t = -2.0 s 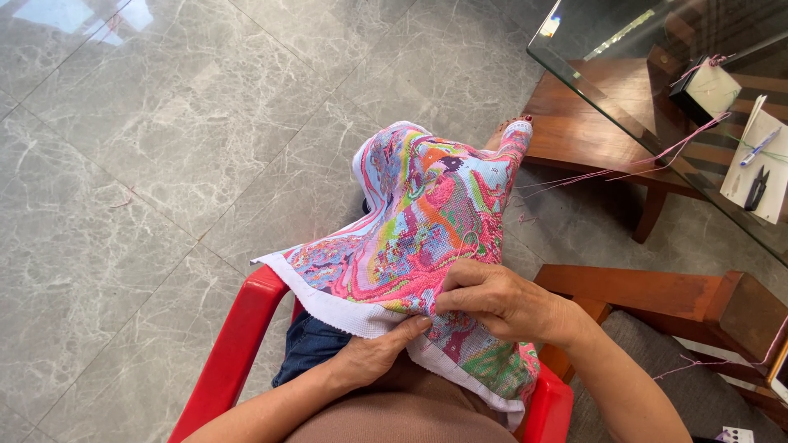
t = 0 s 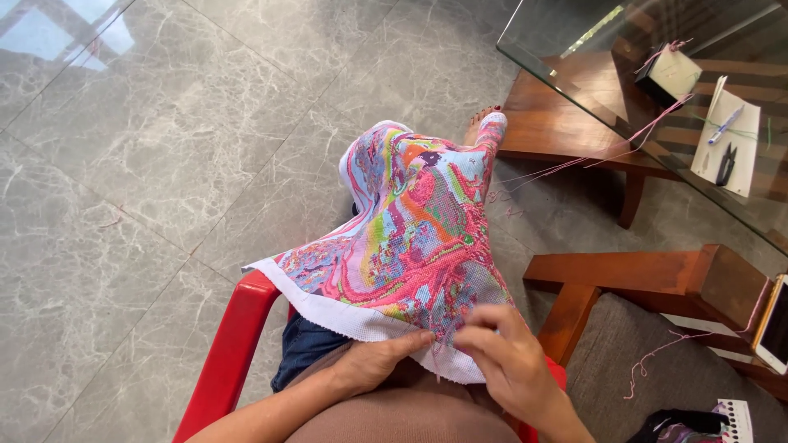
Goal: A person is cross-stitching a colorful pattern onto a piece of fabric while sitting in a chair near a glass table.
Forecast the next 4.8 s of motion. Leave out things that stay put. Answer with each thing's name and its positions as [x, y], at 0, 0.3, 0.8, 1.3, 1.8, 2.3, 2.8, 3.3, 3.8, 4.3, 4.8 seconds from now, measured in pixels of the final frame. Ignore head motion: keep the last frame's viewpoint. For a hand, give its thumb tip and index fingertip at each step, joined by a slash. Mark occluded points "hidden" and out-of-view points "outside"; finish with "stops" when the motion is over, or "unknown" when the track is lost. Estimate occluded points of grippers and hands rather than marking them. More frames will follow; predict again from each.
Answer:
needle with pink thread: [448, 338] [433, 320] [432, 320] [430, 317] [428, 309] [436, 307] [442, 312] [484, 304] [479, 311] [469, 316] [468, 314]
left hand: [431, 331]/[438, 304] [429, 333]/[438, 305] [429, 334]/[436, 308] [431, 332]/[434, 319] [404, 332]/[415, 307] [424, 310]/[430, 305] [435, 315]/[443, 313] [461, 298]/[475, 306] [459, 309]/[462, 311] stops
right hand: [470, 349]/[461, 341] [446, 323]/[440, 311] [445, 319]/[437, 312] [446, 324]/[439, 322] [438, 308]/[433, 302] [444, 307]/[440, 304] [451, 312]/[447, 311] [488, 306]/[490, 302] [482, 315]/[484, 307] [474, 323]/[474, 314] [473, 320]/[473, 313]

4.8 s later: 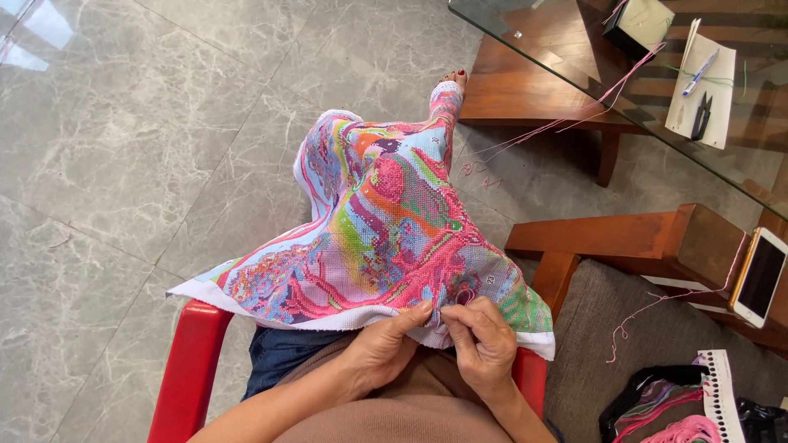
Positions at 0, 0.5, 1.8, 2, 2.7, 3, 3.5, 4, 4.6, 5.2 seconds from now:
needle with pink thread: [440, 311] [438, 312] [434, 286] [471, 229] [446, 305] [436, 312] [434, 313] [434, 312] [438, 309] [442, 353]
right hand: [445, 317]/[444, 310] [442, 316]/[442, 310] [438, 278]/[439, 286] [493, 177]/[493, 187] [459, 309]/[451, 300] [446, 319]/[440, 307] [447, 316]/[436, 308] [443, 313]/[437, 309] [438, 313]/[439, 299] [438, 372]/[436, 368]

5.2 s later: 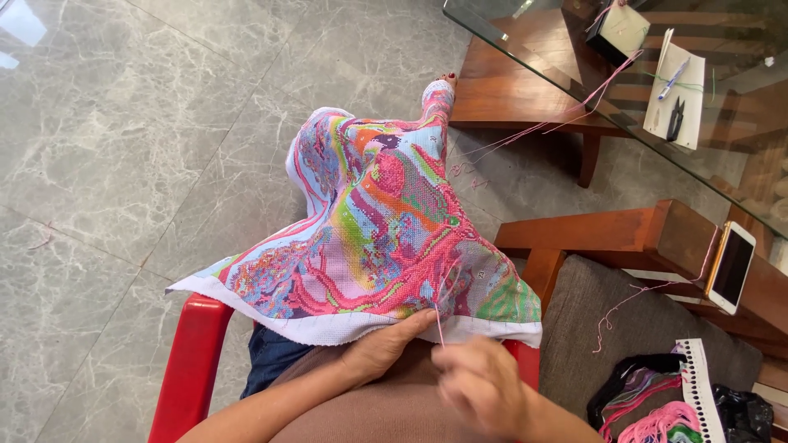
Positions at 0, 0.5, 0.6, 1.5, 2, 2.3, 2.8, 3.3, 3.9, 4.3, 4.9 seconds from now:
needle with pink thread: [441, 342] [455, 325] [459, 321] [437, 311] [438, 309] [435, 303] [432, 304] [433, 294] [483, 245] [501, 225] [439, 303]
left hand: [420, 310]/[432, 290] [432, 310]/[445, 300] [432, 314]/[445, 303] [427, 315]/[441, 313] [426, 313]/[441, 311] [418, 302]/[427, 296] [420, 299]/[429, 297] [423, 303]/[440, 295] [431, 308]/[440, 290] [429, 307]/[441, 293] [424, 305]/[442, 299]

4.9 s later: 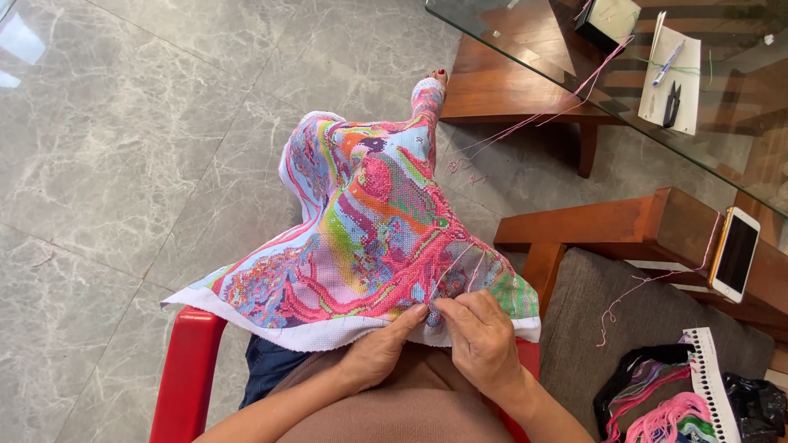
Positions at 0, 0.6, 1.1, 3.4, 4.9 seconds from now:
colorful cross-stitch fabric: [364, 241] [365, 242] [368, 242] [383, 226] [379, 230]
needle with pink thread: [435, 304] [432, 304] [434, 308] [519, 442] [465, 302]
left hand: [421, 306]/[440, 299] [421, 308]/[442, 305] [425, 315]/[439, 304] [428, 290]/[438, 277] [453, 300]/[466, 292]
right hand: [444, 308]/[439, 299] [441, 306]/[437, 299] [441, 310]/[438, 310] outside [480, 312]/[474, 298]

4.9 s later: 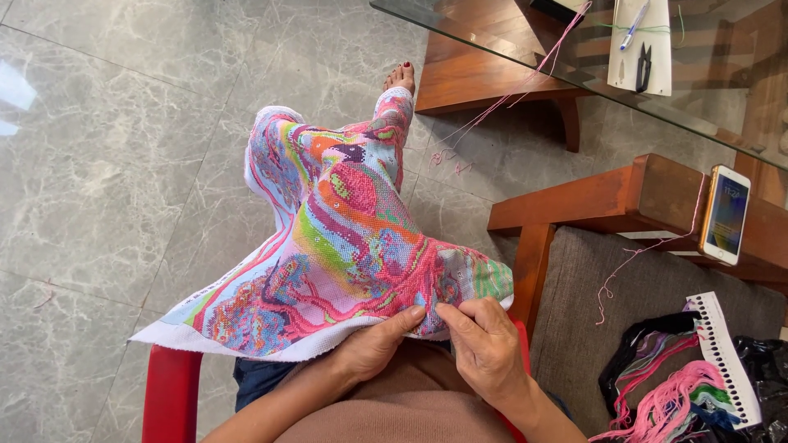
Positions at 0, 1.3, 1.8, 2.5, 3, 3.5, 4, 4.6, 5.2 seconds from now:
colorful cross-stitch fabric: [342, 244] [343, 244] [344, 244] [344, 245] [326, 246] [377, 203] [401, 197] [374, 200] [373, 203]
needle with pink thread: [436, 306] [434, 311] [434, 311] [431, 314] [444, 282] stops
white smartphone: [725, 215] [725, 215] [725, 215] [725, 215] [725, 215] [776, 184] [785, 205] [780, 204] [768, 204]
left hand: [422, 306]/[438, 296] [421, 305]/[427, 280] [422, 305]/[426, 282] [421, 310]/[428, 311] [386, 310]/[405, 294] [405, 319]/[405, 288] [436, 270]/[459, 292] [401, 283]/[405, 272] [405, 285]/[406, 270]
right hand: [450, 316]/[440, 303] [451, 314]/[439, 310] [452, 314]/[439, 307] [436, 317]/[437, 313] [701, 255]/[695, 259] [738, 229]/[725, 219] [718, 248]/[722, 241] stops

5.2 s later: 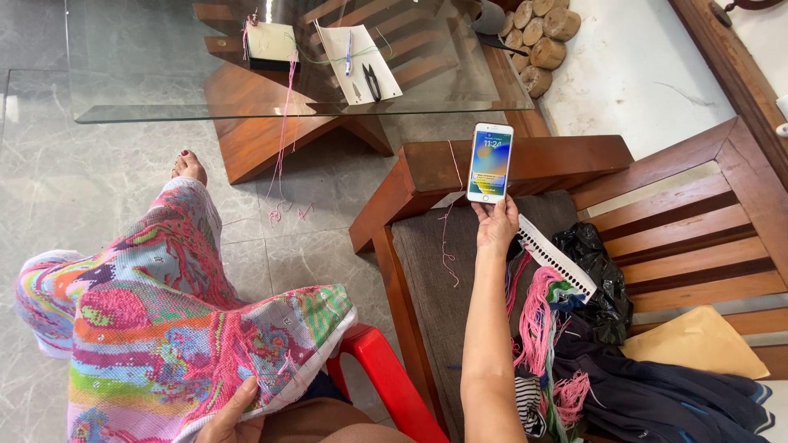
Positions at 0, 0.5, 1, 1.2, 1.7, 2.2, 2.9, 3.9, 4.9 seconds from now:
colorful cross-stitch fabric: [175, 327] [176, 330] [174, 332] [153, 354] [159, 352] [103, 396] [117, 393] [131, 390] [122, 390]
needle with pink thread: [281, 364] [281, 364] [281, 364] [290, 360] [314, 348] [247, 390] [254, 237] [266, 383] [270, 389]
white smartphone: [490, 162] [489, 164] [487, 163] [483, 162] [369, 214] stops
left hand: [252, 389]/[252, 370] [252, 380]/[253, 360] [252, 380]/[268, 358] [250, 384]/[258, 355] [275, 375]/[302, 365] [242, 399]/[263, 384] [246, 407]/[267, 391] [258, 400]/[274, 396] [248, 404]/[271, 378]
right hand: [502, 198]/[502, 191] [501, 198]/[502, 192] [504, 196]/[502, 192] [499, 190]/[499, 185] [310, 352]/[297, 348] [209, 391]/[223, 390] [248, 172]/[251, 184] [263, 392]/[246, 389] [258, 393]/[252, 396]

